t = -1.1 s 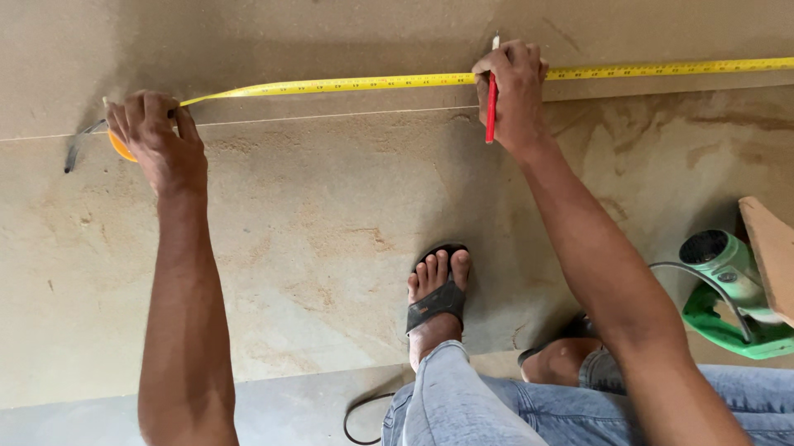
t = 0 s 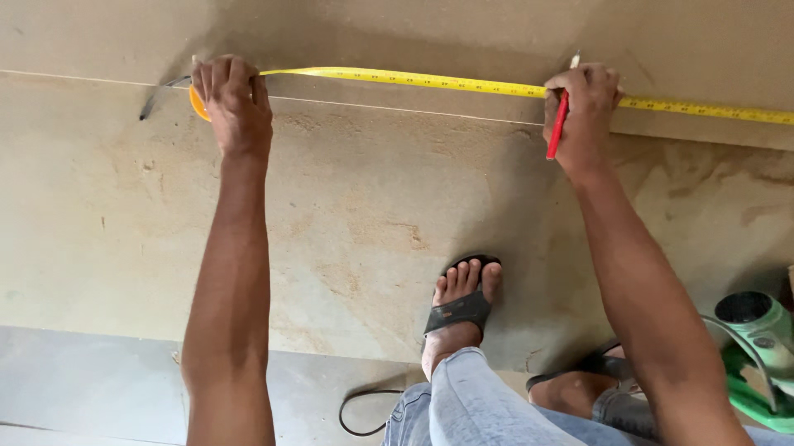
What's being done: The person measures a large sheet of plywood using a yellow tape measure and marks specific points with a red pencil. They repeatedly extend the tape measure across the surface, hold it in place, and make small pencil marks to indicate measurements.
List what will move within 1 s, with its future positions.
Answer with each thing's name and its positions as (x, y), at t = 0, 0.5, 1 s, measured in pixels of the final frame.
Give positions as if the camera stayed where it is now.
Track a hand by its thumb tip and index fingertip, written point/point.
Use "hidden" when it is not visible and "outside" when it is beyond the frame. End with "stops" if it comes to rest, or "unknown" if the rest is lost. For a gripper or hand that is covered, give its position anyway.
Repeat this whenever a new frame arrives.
yellow tape measure with orange case: (397, 77) (409, 80) (485, 145)
red pencil: (561, 114) (573, 122) (575, 163)
left hand: (254, 79)/(254, 75) (257, 74)/(245, 61) (355, 161)/(344, 152)
right hand: (553, 96)/(551, 88) (563, 102)/(564, 92) (569, 141)/(570, 136)

